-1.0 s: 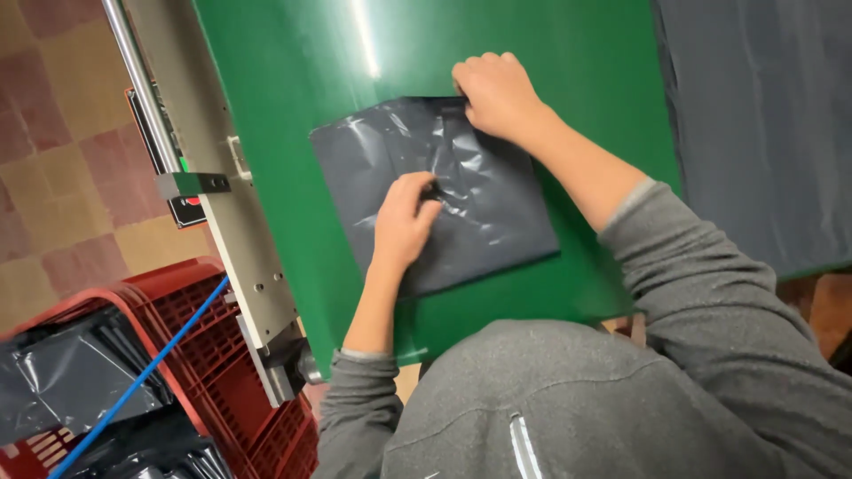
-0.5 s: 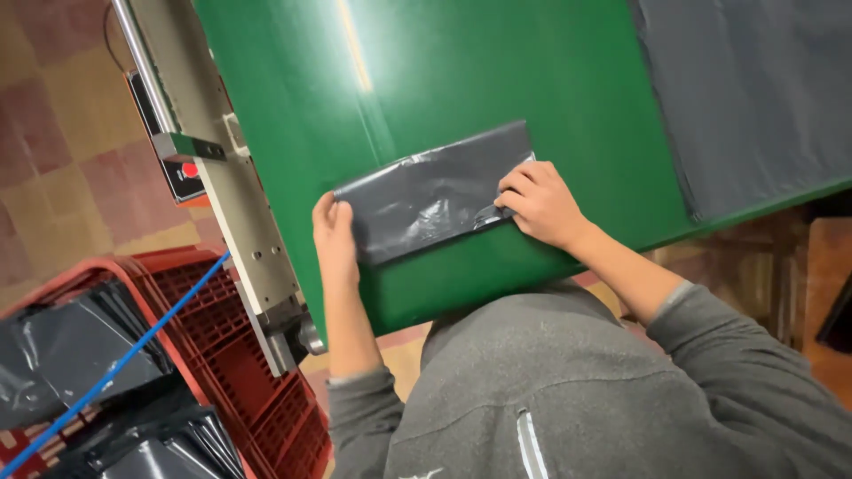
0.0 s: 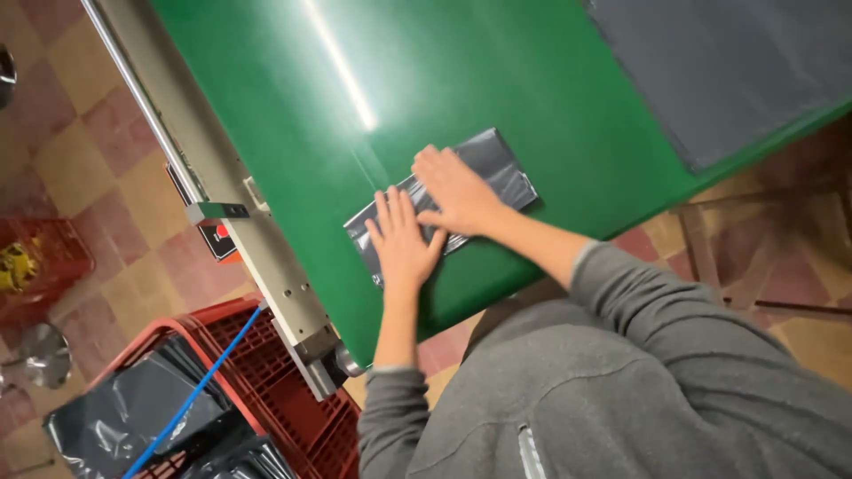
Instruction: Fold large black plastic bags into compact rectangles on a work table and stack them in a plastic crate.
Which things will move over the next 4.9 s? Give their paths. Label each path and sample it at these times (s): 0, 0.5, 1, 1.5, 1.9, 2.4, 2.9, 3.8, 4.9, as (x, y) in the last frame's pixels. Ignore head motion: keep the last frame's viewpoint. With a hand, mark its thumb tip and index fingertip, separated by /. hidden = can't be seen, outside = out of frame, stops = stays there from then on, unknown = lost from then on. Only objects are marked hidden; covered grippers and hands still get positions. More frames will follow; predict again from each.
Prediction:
black plastic bag: (442, 206) (453, 244) (473, 220) (491, 259) stops
black plastic bag: (732, 60) (732, 60) (732, 60) (732, 60) (740, 32) (671, 55) (636, 66) (691, 99) (752, 168)
left hand: (438, 229)/(404, 193) (431, 293)/(426, 293) (440, 218)/(422, 227) (700, 261)/(700, 204) (729, 222)/(726, 207) (581, 111)/(581, 120) (552, 35)/(527, 36) (612, 137)/(578, 118) (754, 164)/(716, 159)
right hand: (424, 219)/(417, 167) (461, 306)/(443, 290) (500, 234)/(500, 237) (737, 228)/(744, 166) (800, 215)/(807, 157) (829, 0)/outside outside (788, 110)/(796, 110) (792, 190)/(778, 189)

